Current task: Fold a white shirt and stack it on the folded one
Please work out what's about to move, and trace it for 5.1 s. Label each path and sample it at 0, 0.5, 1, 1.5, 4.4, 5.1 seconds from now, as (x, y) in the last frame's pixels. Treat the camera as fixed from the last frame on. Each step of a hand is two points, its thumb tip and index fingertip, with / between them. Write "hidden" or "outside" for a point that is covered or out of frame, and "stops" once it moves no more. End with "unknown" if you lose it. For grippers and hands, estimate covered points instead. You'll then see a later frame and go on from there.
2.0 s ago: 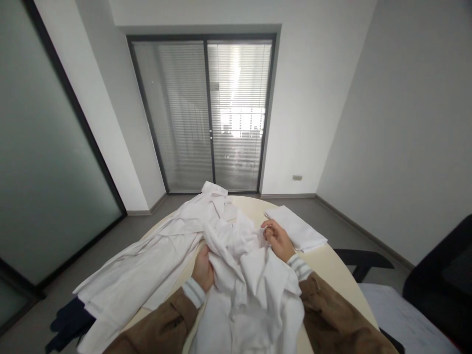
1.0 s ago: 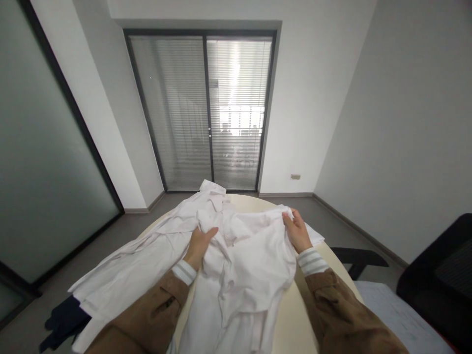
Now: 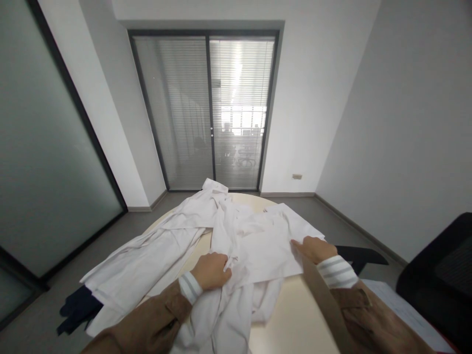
white shirt: (240, 279) (241, 276) (243, 275) (244, 275) (257, 279) (255, 280)
left hand: (231, 268)/(225, 271) (199, 233)/(199, 239) (204, 240)/(204, 246) (200, 241)/(199, 235) (223, 240)/(226, 232) (198, 220)/(201, 211)
right hand: (292, 242)/(303, 253) (305, 217)/(305, 224) (292, 240)/(296, 225) (287, 251)/(297, 226) (307, 243)/(312, 240) (304, 228)/(306, 227)

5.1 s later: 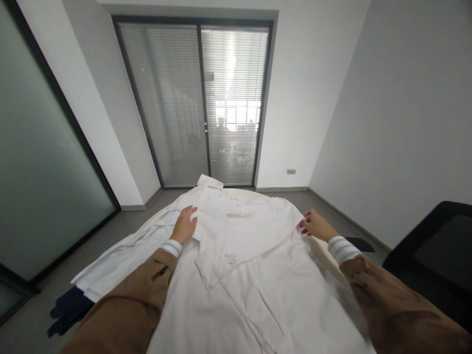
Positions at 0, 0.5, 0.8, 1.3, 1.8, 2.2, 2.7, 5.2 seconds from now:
white shirt: (252, 273) (256, 275) (256, 275) (256, 275) (258, 275) (257, 274) (256, 271) (244, 252)
left hand: (195, 216)/(197, 207) (224, 260)/(222, 245) (223, 259)/(217, 260) (222, 258)/(217, 261) (222, 258)/(217, 261) (221, 252)/(218, 258) (216, 265)/(215, 263) (218, 194)/(222, 199)
right hand: (299, 221)/(301, 220) (307, 265)/(316, 259) (311, 271)/(322, 268) (320, 281)/(325, 273) (363, 319)/(358, 305) (313, 273)/(312, 262) unknown

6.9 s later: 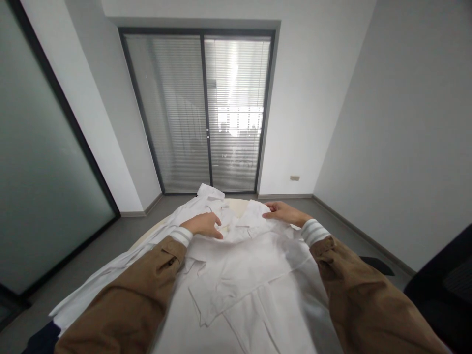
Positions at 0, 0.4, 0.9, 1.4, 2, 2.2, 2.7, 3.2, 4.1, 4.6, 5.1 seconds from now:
white shirt: (248, 287) (246, 280) (245, 281) (247, 282) (248, 281) (247, 280) (242, 284) (237, 279) (231, 277) (238, 277) (237, 280)
left hand: (221, 237)/(221, 224) (209, 200)/(212, 200) (225, 205)/(221, 190) (220, 196)/(224, 196) (232, 209)/(231, 196) (232, 210)/(231, 195) (219, 216)/(220, 209) (207, 206)/(210, 205) (202, 213)/(202, 206) (203, 214)/(201, 205) (206, 225)/(196, 205)
right hand: (263, 218)/(257, 213) (269, 197)/(269, 196) (261, 200)/(261, 200) (268, 202)/(266, 202) (263, 206)/(259, 201) (263, 201)/(261, 197) (251, 223)/(248, 216) (237, 213)/(232, 204) (226, 208)/(225, 202) (239, 218)/(236, 209) (226, 222)/(229, 214)

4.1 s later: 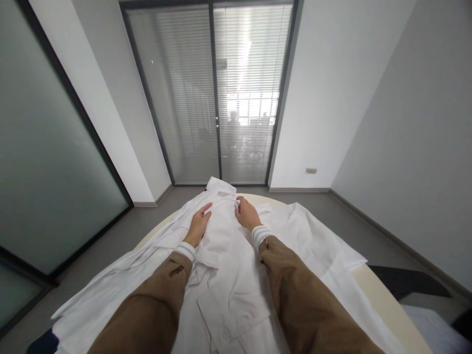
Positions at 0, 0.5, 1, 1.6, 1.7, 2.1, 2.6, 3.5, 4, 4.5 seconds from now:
white shirt: (245, 289) (253, 289) (252, 294) (267, 323) (269, 330) (271, 332) (276, 335) outside (309, 351) outside
left hand: (211, 213)/(211, 204) (212, 213)/(211, 203) (216, 227)/(204, 204) (206, 233)/(201, 216) (205, 236)/(203, 220) (207, 250)/(199, 233) (215, 253)/(210, 239) (253, 255)/(243, 243) (270, 264)/(261, 248) (256, 285)/(257, 268)
right hand: (238, 207)/(237, 200) (253, 219)/(250, 208) (239, 224)/(242, 214) (227, 345)/(219, 296) outside/(217, 305) (219, 344)/(214, 297) (224, 327)/(221, 290) (245, 306)/(243, 334) (263, 324)/(266, 337) outside

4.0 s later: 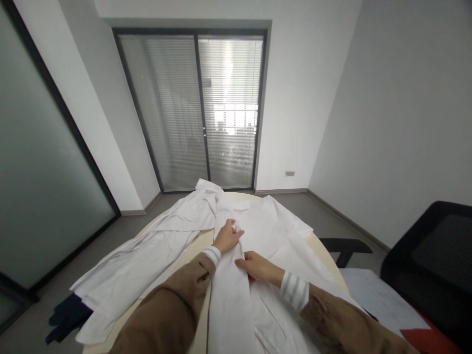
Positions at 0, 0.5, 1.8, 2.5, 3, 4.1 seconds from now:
left hand: (242, 231)/(237, 222) (232, 245)/(234, 237) (230, 267)/(233, 269) (232, 299)/(229, 313) (248, 311)/(239, 316) unknown
right hand: (235, 264)/(237, 270) (235, 280)/(235, 282) (235, 313)/(222, 314) (235, 338)/(230, 321) (238, 267)/(244, 277) (243, 270)/(246, 268)

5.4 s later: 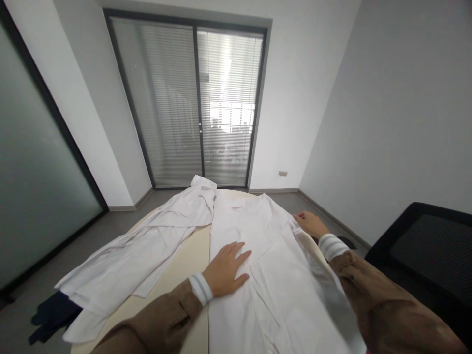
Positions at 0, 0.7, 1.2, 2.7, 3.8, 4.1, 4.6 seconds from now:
white shirt: (265, 275) (260, 271) (257, 265) (249, 263) (248, 268) (249, 273) (241, 276)
right hand: (294, 217)/(296, 218) (292, 217)/(290, 216) (279, 206)/(281, 212) (257, 208)/(254, 203) (252, 250)/(260, 249) (268, 270)/(259, 254) (249, 284)/(236, 262)

